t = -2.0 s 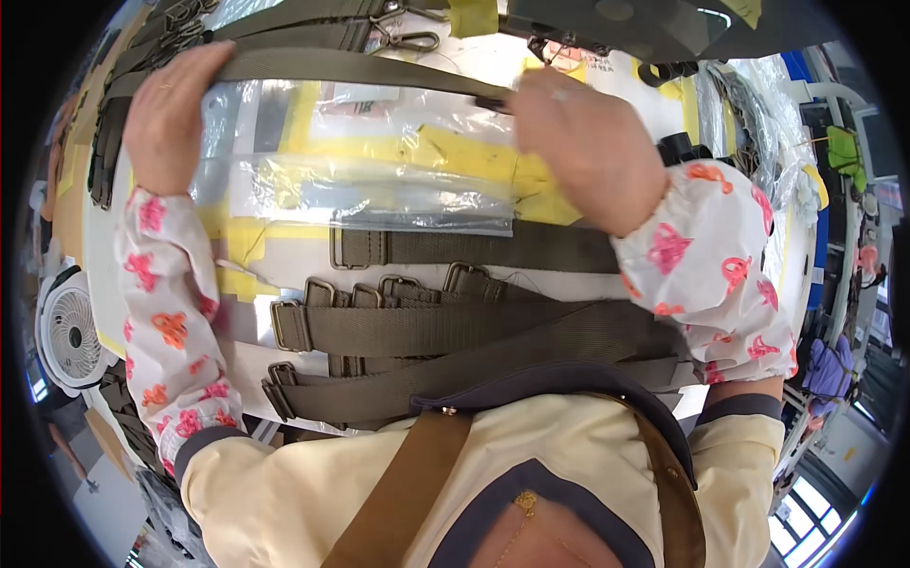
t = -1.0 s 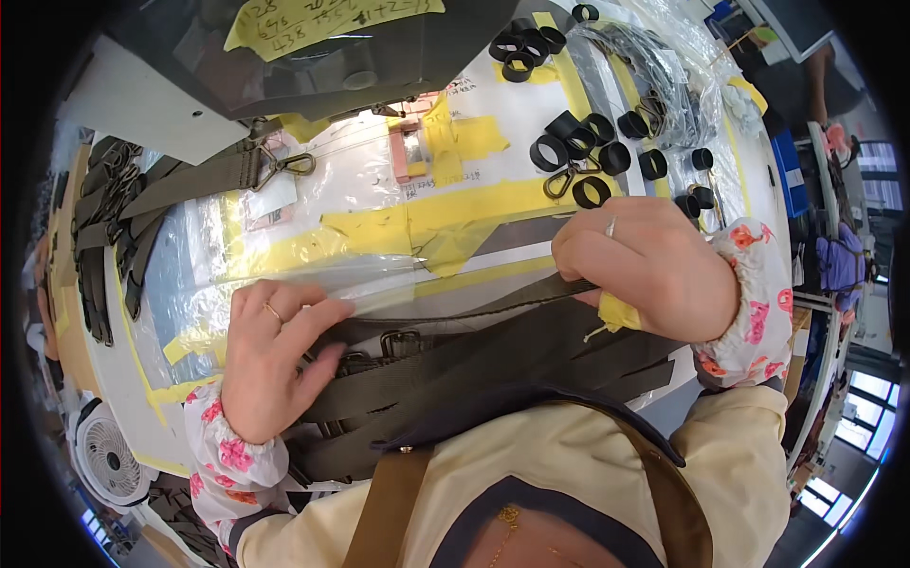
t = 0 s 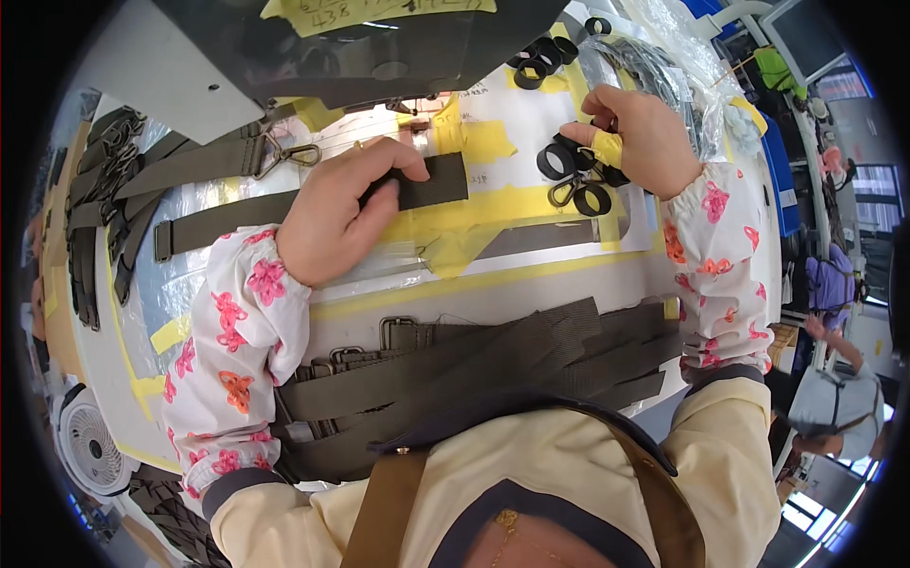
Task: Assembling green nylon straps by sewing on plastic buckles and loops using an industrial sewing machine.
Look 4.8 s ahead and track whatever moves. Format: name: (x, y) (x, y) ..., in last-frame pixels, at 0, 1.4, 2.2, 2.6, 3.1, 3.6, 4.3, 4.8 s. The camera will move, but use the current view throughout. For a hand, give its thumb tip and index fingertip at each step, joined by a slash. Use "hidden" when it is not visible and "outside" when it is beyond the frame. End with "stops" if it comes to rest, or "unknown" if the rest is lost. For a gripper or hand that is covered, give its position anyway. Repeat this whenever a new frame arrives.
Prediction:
green nylon strap: (291, 209) (274, 218) (353, 209) (292, 209) (289, 224) (273, 226) (291, 222) (286, 226)
black loop: (572, 142) (465, 188) (272, 223) (201, 246) stops
metal snap hook: hidden hidden hidden hidden (670, 124) (461, 158) (466, 220) (482, 214)
left hand: (384, 192)/(412, 170) (400, 217)/(418, 201) (254, 236)/(243, 201) (382, 214)/(425, 161) (431, 215)/(412, 201) (404, 171)/(396, 167) (433, 198)/(415, 167) (421, 174)/(420, 160)
right hand: (568, 130)/(592, 113) (474, 188)/(448, 177) (464, 210)/(460, 188) (630, 127)/(632, 118) (672, 114)/(674, 109) (461, 170)/(453, 144) (429, 166)/(436, 180) (445, 158)/(443, 199)

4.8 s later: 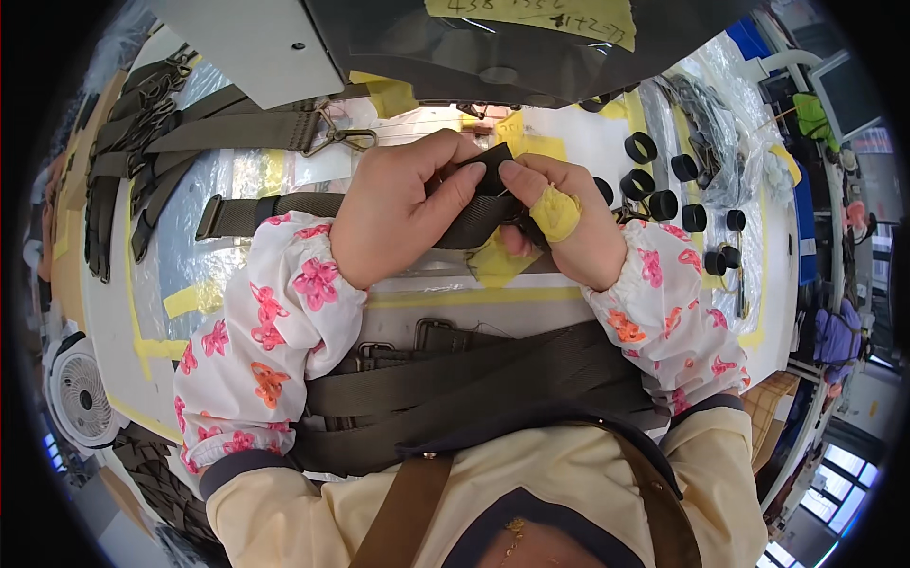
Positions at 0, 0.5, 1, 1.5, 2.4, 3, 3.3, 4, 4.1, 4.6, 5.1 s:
green nylon strap: (330, 207) (330, 221) (307, 223) (375, 146) (400, 130) (363, 135) (329, 160) (325, 153) (326, 148) (319, 144) (309, 136)
black loop: (266, 214) (266, 214) (268, 206) (270, 197) (307, 185) (274, 189) (272, 189) (261, 165) (259, 162) (267, 160) (259, 144)
metal snap hook: (532, 227) (533, 239) (541, 222) (549, 206) (539, 148) hidden hidden hidden hidden hidden hidden
left hand: (479, 178)/(478, 163) (458, 203)/(492, 167) (469, 182)/(456, 188) (457, 192)/(463, 168) (462, 179)/(482, 155) (445, 187)/(456, 165) (443, 185)/(467, 152) (438, 172)/(468, 151) (434, 169)/(465, 145) (415, 156)/(453, 141) (411, 143)/(446, 125)
right hand: (505, 165)/(495, 205) (509, 159)/(489, 198) (491, 175)/(499, 196) (515, 122)/(482, 155) (513, 160)/(517, 121) (507, 175)/(490, 150) (509, 180)/(493, 154) (516, 182)/(501, 154) (516, 179)/(501, 153) (529, 174)/(499, 145) (517, 156)/(493, 133)

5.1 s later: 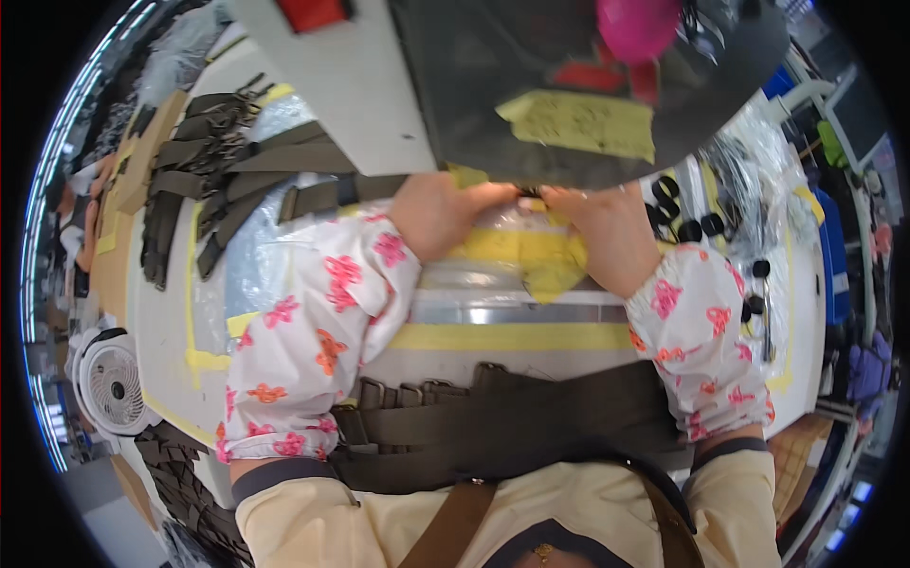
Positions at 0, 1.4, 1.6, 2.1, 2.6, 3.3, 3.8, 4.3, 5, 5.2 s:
green nylon strap: (384, 186) (392, 195) (385, 180) (376, 175) (428, 196) (303, 175) (302, 198) stops
green nylon strap: (448, 422) (448, 422) (448, 422) (448, 422) (448, 422) (448, 422) (472, 397) (472, 279) (433, 265) (437, 255)
black loop: (347, 190) (342, 205) (340, 194) (339, 188) (342, 210) (273, 211) (236, 214) stops
black loop: hidden hidden hidden hidden hidden hidden hidden hidden (620, 236) (607, 257)
metal snap hook: hidden hidden hidden hidden (559, 211) (432, 197) stops
left hand: (475, 201)/(507, 187) (500, 225)/(514, 221) (493, 207)/(513, 200) (474, 196)/(495, 186) (300, 221)/(307, 190) (233, 238)/(238, 199) (357, 410)/(345, 381) (444, 293)/(472, 222) (529, 316)/(557, 293) (533, 288)/(548, 261)
right hand: (568, 219)/(548, 197) (576, 244)/(556, 218) (574, 226)/(552, 204) (572, 215)/(548, 197) (578, 230)/(566, 213) (488, 312)/(482, 292) (561, 388)/(577, 360) (564, 307)/(564, 286) (623, 253)/(613, 214) (616, 260)/(594, 229)

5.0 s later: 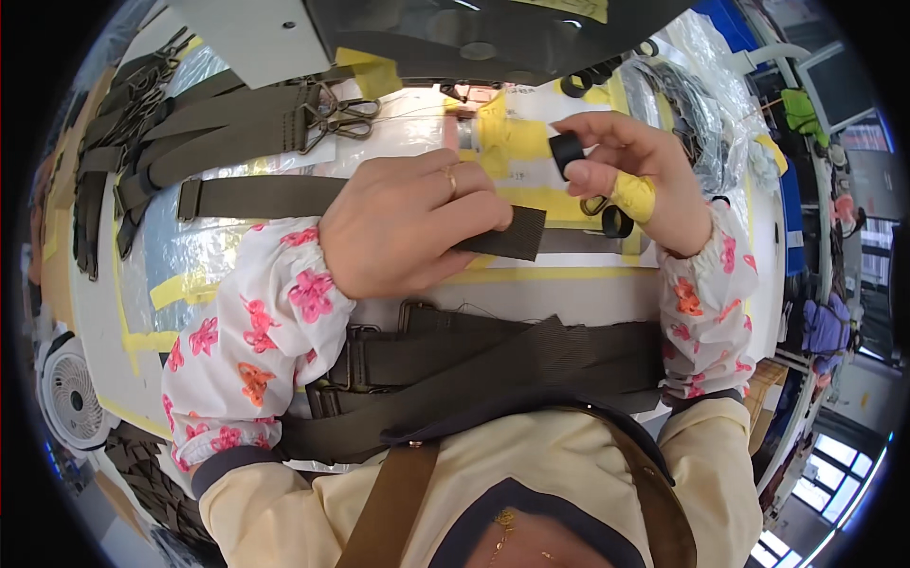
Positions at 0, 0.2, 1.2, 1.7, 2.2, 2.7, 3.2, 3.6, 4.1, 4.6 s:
green nylon strap: (348, 199) (350, 186) (375, 182) (339, 198) (343, 188) (332, 184) (311, 192) (319, 196) (329, 206) (306, 202)
black loop: (566, 152) (550, 176) (308, 179) (211, 199) (211, 199) (211, 199) (211, 199) (226, 202) (229, 214) (235, 206)
metal snap hook: hidden hidden hidden hidden (676, 93) (525, 159) (490, 141) hidden hidden hidden
left hand: (462, 249)/(491, 219) (463, 216)/(478, 181) (193, 206)/(198, 162) (482, 184)/(469, 184) (482, 169)/(470, 169) (477, 161)/(462, 152) (463, 179)/(465, 144) (476, 163)/(469, 152) (476, 202)/(494, 166) (466, 166)/(451, 169)
right hand: (570, 174)/(558, 133) (562, 181)/(534, 148) (557, 206)/(541, 173) (640, 147)/(629, 128) (688, 104)/(685, 98) (512, 176)/(508, 135) (488, 157)/(495, 148) (503, 155)/(487, 188) (516, 145)/(496, 191) (483, 159)/(483, 181)

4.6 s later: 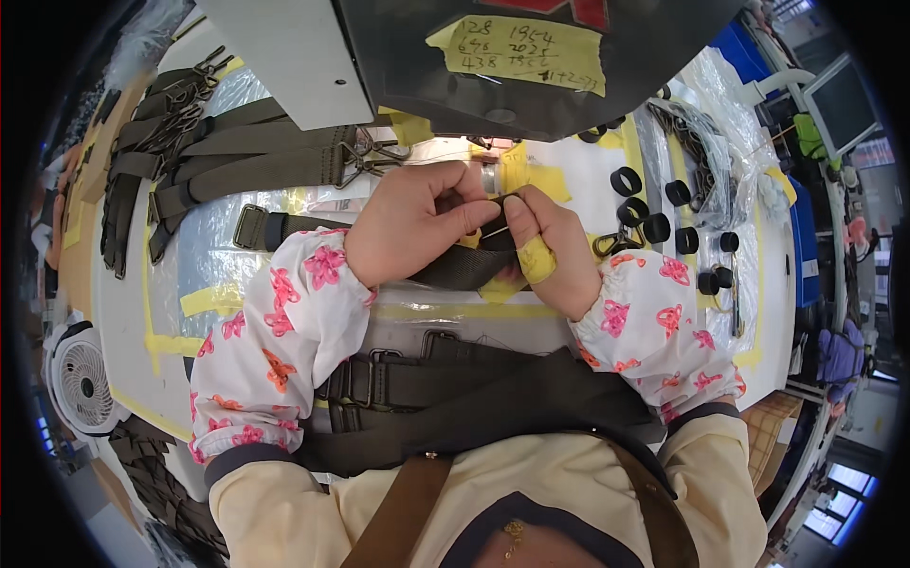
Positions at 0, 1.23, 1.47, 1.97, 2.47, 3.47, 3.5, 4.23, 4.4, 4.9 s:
green nylon strap: (341, 234) (412, 158) (422, 151) (413, 170) (383, 166) (349, 172) (348, 172) (330, 162) (329, 148) (320, 141)
black loop: (276, 231) (293, 200) (297, 202) (289, 206) (271, 210) (262, 189) (261, 189) (260, 182) (259, 173) (260, 158)
metal snap hook: hidden (535, 211) (533, 175) (532, 177) hidden hidden hidden hidden hidden hidden
left hand: (487, 209)/(474, 211) (473, 201)/(483, 178) (460, 193)/(492, 177) (471, 205)/(485, 182) (463, 216)/(476, 196) (456, 204)/(486, 186) (453, 201)/(481, 182) (447, 186)/(477, 175) (450, 174)/(483, 157) (454, 166)/(476, 150)
right hand: (503, 203)/(503, 222) (538, 150)/(507, 173) (497, 187)/(518, 143) (511, 197)/(507, 153) (520, 204)/(504, 173) (525, 211)/(510, 183) (523, 211)/(508, 184) (546, 200)/(515, 169) (549, 191)/(516, 161) (532, 190)/(508, 160)

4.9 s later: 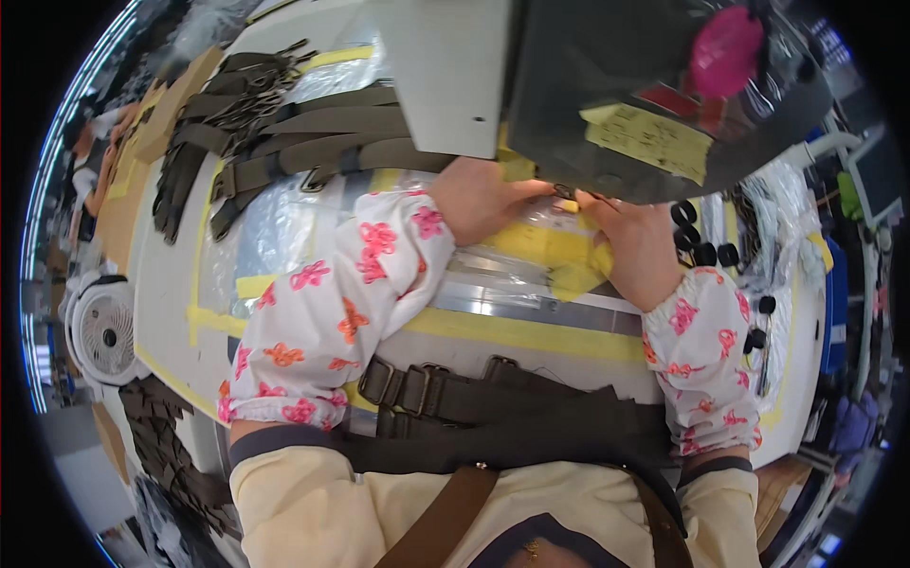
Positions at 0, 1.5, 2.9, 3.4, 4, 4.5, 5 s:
green nylon strap: (412, 155) (402, 154) hidden (359, 150) stops
green nylon strap: (491, 444) (491, 444) (491, 444) (479, 452) (441, 270) (441, 260) (431, 260)
black loop: hidden hidden hidden hidden hidden (646, 251) (599, 267)
left hand: (532, 200)/(554, 189) (525, 191)/(552, 186) (288, 336)/(278, 292) (339, 457)/(337, 426) (528, 319)/(577, 285) (550, 291)/(573, 275) (546, 274)/(563, 266)
right hand: (599, 234)/(582, 203) (595, 227)/(577, 205) (522, 325)/(504, 287) (545, 446)/(555, 420) (623, 288)/(628, 269) (654, 270)/(650, 260) (609, 273)/(601, 247)

